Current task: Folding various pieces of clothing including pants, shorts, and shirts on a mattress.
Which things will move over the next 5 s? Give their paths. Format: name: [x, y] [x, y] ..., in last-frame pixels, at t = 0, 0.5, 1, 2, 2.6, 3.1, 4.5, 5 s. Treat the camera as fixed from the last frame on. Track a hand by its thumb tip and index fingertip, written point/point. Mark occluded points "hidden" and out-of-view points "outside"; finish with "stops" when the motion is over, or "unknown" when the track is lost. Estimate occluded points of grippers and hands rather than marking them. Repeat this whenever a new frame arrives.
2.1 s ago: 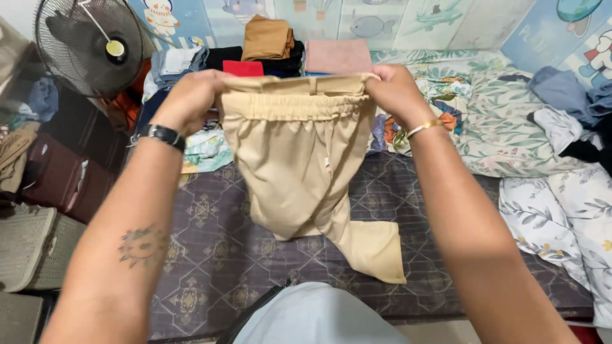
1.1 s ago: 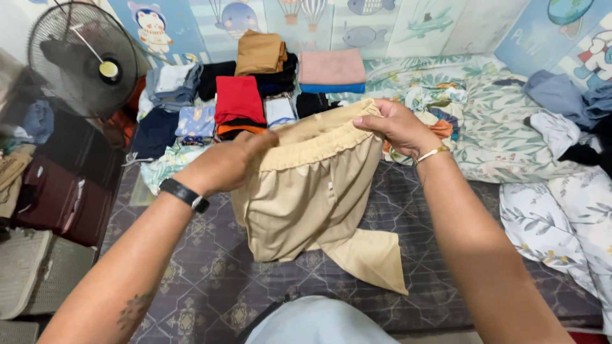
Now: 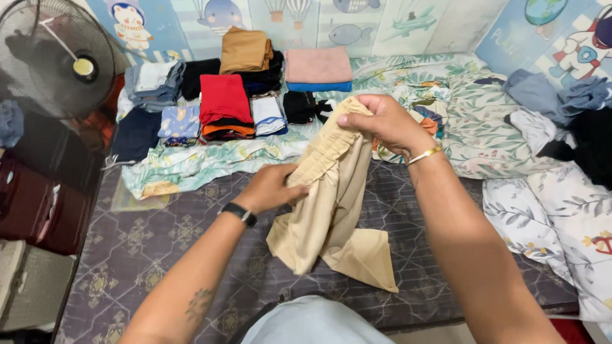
beige pants: [327, 210] [295, 192] [299, 115] [304, 171] [305, 186] [304, 203] [301, 211] [294, 198]
left hand: [305, 190]/[302, 171] [227, 119]/[228, 105] outside [231, 116]/[230, 99] [202, 130]/[198, 110] [233, 145]/[227, 144] [294, 143]/[287, 142] [274, 132]/[274, 113]
right hand: [341, 124]/[339, 120] [337, 112]/[347, 107] outside [367, 78]/[369, 69] [402, 125]/[389, 108] [360, 129]/[354, 125] [304, 151]/[313, 140] [314, 151]/[299, 132]

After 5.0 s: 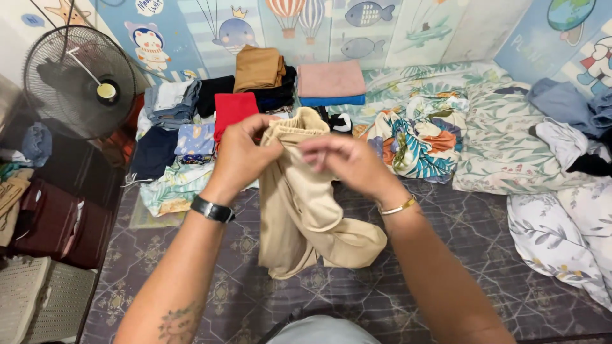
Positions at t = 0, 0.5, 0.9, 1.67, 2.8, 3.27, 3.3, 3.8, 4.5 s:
beige pants: [301, 205] [299, 199] [305, 196] [303, 186] [303, 215] [299, 209] [298, 209] [322, 224] [322, 216]
left hand: [282, 141]/[283, 123] [290, 119]/[287, 109] [270, 113]/[273, 113] [229, 123]/[228, 113] [303, 89]/[317, 66] [276, 66]/[299, 76] [276, 68]/[298, 76] [300, 201]/[296, 139] [314, 163]/[305, 109]
right hand: [321, 160]/[306, 141] [313, 139]/[331, 111] [325, 128]/[322, 124] [370, 96]/[365, 93] [306, 89]/[308, 60] [309, 164]/[313, 129] [311, 156]/[314, 129] [342, 147]/[328, 135] [316, 122]/[312, 114]

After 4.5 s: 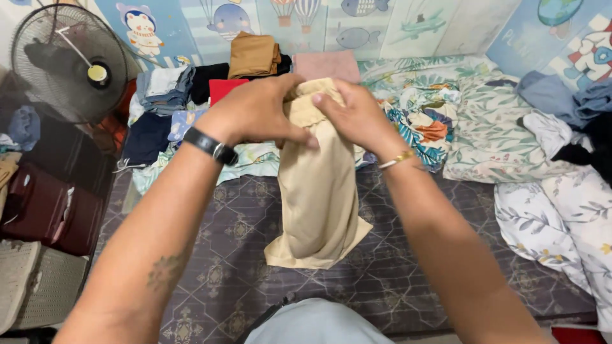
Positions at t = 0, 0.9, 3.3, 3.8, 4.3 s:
beige pants: [318, 191] [230, 118] [183, 117] [152, 130] [211, 151]
left hand: [311, 139]/[303, 86] outside/[202, 1] unknown
right hand: [314, 98]/[310, 92] [298, 168]/[285, 175] [313, 173]/[312, 167] [312, 190]/[311, 183] [364, 190]/[362, 185]

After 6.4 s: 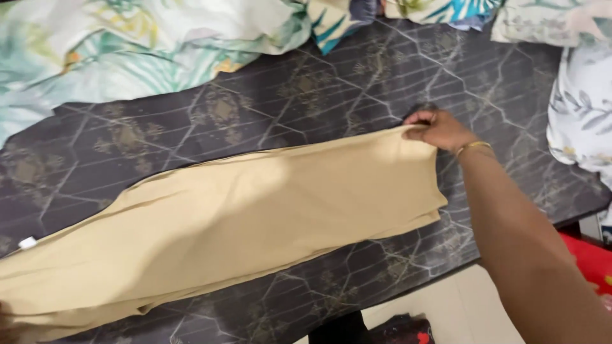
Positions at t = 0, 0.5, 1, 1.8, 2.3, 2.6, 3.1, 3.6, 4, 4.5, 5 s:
beige pants: [225, 229] [236, 225] [237, 215] [227, 238] [233, 240] [221, 264] [222, 256] [211, 191] [214, 175] [185, 193] [153, 211]
right hand: [405, 139]/[405, 132] [452, 211]/[453, 218] [442, 208]/[442, 208] [442, 221]/[435, 218] [448, 242]/[447, 239] [430, 199]/[437, 167] [412, 172]/[418, 157] [412, 88]/[429, 74] [430, 146]/[438, 153] [444, 158]/[443, 147] [318, 201]/[312, 178]

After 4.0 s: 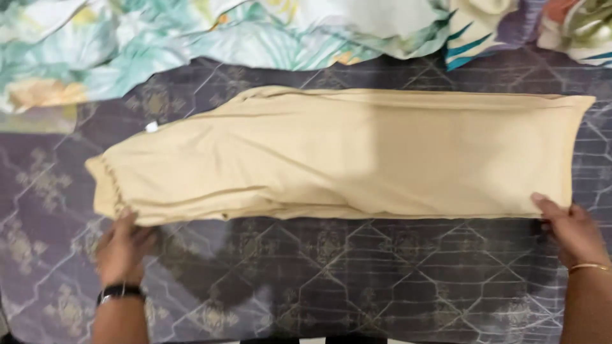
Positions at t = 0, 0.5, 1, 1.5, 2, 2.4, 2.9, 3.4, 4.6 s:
beige pants: [325, 155] [306, 160] [276, 166] [203, 212] [178, 216] [173, 212] [179, 205] [169, 191] [209, 173]
left hand: [127, 213]/[128, 217] [99, 194]/[97, 197] [302, 176]/[313, 154] [169, 226]/[169, 190] [89, 233]/[73, 188] [55, 244]/[43, 202] [50, 216]/[21, 185] [71, 194]/[42, 163] [112, 165]/[104, 140]
right hand: [536, 195]/[541, 206] [553, 209]/[553, 199] [423, 201]/[425, 180] [160, 295]/[146, 254] [150, 302]/[139, 257] [215, 272]/[215, 234] [220, 265]/[218, 229] [196, 211]/[191, 183] [298, 123]/[312, 108]

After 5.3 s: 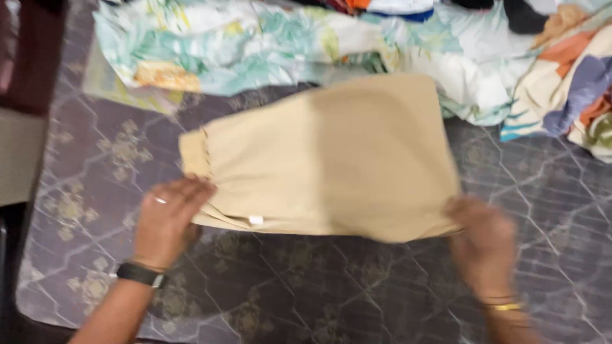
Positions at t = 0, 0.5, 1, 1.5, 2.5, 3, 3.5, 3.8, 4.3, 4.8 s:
beige pants: [325, 167] [323, 213] [325, 204] [323, 198] [308, 203] [257, 201] [247, 196] [248, 196] [252, 187] [261, 172]
left hand: [192, 211]/[213, 187] [234, 235]/[234, 203] [246, 169]/[239, 164] [311, 202]/[303, 168] [360, 208]/[353, 189] [231, 205]/[235, 182] [194, 188]/[200, 178] [191, 189]/[192, 181] [208, 190]/[213, 182] [219, 181]/[220, 167]
right hand: [456, 227]/[447, 209] [414, 263]/[418, 244] [392, 149]/[395, 144] [342, 199]/[349, 171] [385, 206]/[384, 191] [223, 231]/[237, 183] [187, 221]/[199, 175] [196, 223]/[195, 189] [234, 211]/[226, 192] [238, 196]/[241, 172]

